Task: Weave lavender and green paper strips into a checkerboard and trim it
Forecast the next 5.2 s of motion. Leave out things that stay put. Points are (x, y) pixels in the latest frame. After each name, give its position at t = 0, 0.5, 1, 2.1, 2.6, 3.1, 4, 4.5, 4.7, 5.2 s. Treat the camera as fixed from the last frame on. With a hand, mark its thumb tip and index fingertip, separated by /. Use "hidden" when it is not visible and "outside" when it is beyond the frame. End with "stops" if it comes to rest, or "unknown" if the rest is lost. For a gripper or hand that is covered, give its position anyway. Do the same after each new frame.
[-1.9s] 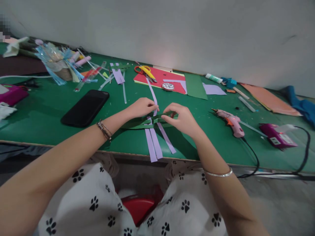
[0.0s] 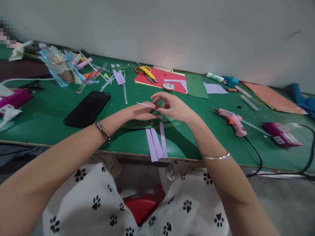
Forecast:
left hand: (157, 117)/(152, 119) (156, 114)/(158, 118) (157, 111)/(156, 112) (154, 113)/(158, 99) (151, 121)/(157, 121) (150, 123)/(156, 120) (145, 126)/(148, 120) stops
right hand: (159, 110)/(151, 101) (164, 112)/(155, 109) (164, 111)/(163, 110) (176, 130)/(165, 132) (160, 138)/(160, 128) (162, 136)/(154, 130) (158, 126)/(155, 123) (162, 118)/(157, 116) (161, 118)/(154, 114) (158, 117)/(160, 119)

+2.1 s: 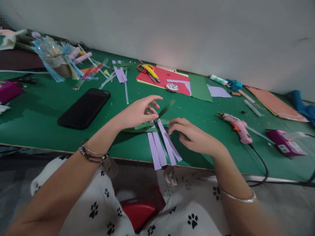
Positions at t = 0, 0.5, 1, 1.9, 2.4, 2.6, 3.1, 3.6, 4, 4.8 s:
left hand: (158, 116)/(162, 101) (153, 125)/(159, 123) (153, 126)/(159, 123) (147, 129)/(150, 123) (150, 129)/(152, 122) (150, 129)/(151, 122) (150, 128)/(151, 123) (147, 126)/(157, 124) stops
right hand: (181, 135)/(168, 137) (163, 144)/(163, 132) (165, 141)/(156, 134) (161, 130)/(157, 126) (166, 121)/(160, 118) (164, 121)/(157, 117) (161, 119)/(163, 122) (163, 120)/(164, 122) (165, 119)/(167, 122) (172, 120)/(161, 116)

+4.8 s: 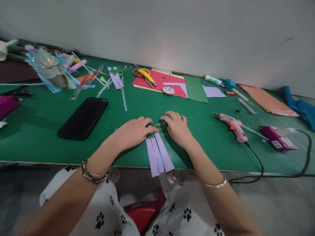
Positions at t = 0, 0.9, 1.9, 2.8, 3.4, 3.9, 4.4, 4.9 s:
lavender and green paper strip weave: (154, 136) (154, 135) (154, 137) (154, 137) (153, 137) (153, 137) (158, 147) (159, 140)
left hand: (146, 132)/(157, 131) (137, 133)/(137, 130) (159, 126)/(161, 119) (152, 129)/(152, 124) (141, 139)/(139, 129) (141, 132)/(141, 134) (161, 130)/(162, 124) (155, 143)/(157, 139)

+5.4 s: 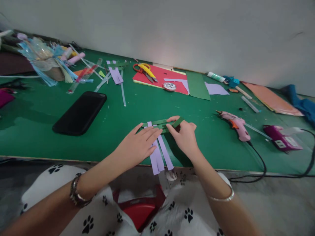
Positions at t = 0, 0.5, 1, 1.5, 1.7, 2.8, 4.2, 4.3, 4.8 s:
left hand: (155, 143)/(160, 133) (156, 147)/(161, 138) (153, 149)/(157, 135) (149, 139)/(150, 126) (149, 139)/(151, 128) (141, 157)/(150, 137) (148, 122)/(149, 116) (149, 124)/(149, 122) (153, 128)/(155, 121)
right hand: (168, 125)/(166, 123) (172, 126)/(170, 126) (173, 128)/(170, 127) (173, 128)/(172, 120) (174, 127)/(172, 119) (176, 128)/(174, 122) (168, 126)/(163, 123) (168, 124)/(163, 124) (159, 119)/(155, 121)

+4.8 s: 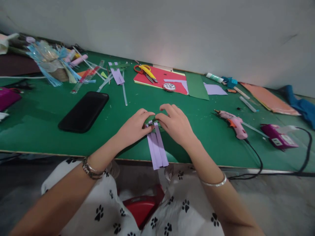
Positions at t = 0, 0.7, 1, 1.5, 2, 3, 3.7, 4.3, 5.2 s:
left hand: (153, 126)/(155, 120) (145, 120)/(143, 124) (146, 120)/(141, 125) (146, 121)/(142, 125) (148, 121)/(142, 126) (156, 128)/(157, 118) (151, 129)/(154, 126) (150, 129)/(151, 124) (157, 120)/(152, 123)
right hand: (160, 117)/(155, 119) (163, 164)/(155, 144) (161, 158)/(155, 147) (165, 145)/(161, 149) (166, 135)/(172, 141) (177, 107)/(172, 107) (167, 108)/(163, 111) (162, 107)/(157, 109) (160, 114)/(158, 110)

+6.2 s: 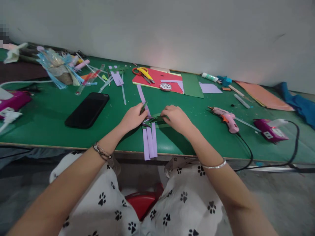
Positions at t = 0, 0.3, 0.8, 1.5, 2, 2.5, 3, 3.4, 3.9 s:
left hand: (147, 111)/(144, 114) (151, 114)/(147, 115) (151, 114)/(149, 118) (154, 116)/(152, 118) (154, 114)/(150, 115) (153, 114)/(154, 112) (152, 114)/(153, 111) stops
right hand: (164, 117)/(161, 118) (156, 110)/(155, 113) (157, 105)/(153, 104) (168, 117)/(165, 117) (165, 123)/(161, 116) (166, 122)/(162, 122) (165, 121)/(160, 122) (163, 122)/(161, 125) (160, 124)/(153, 125)

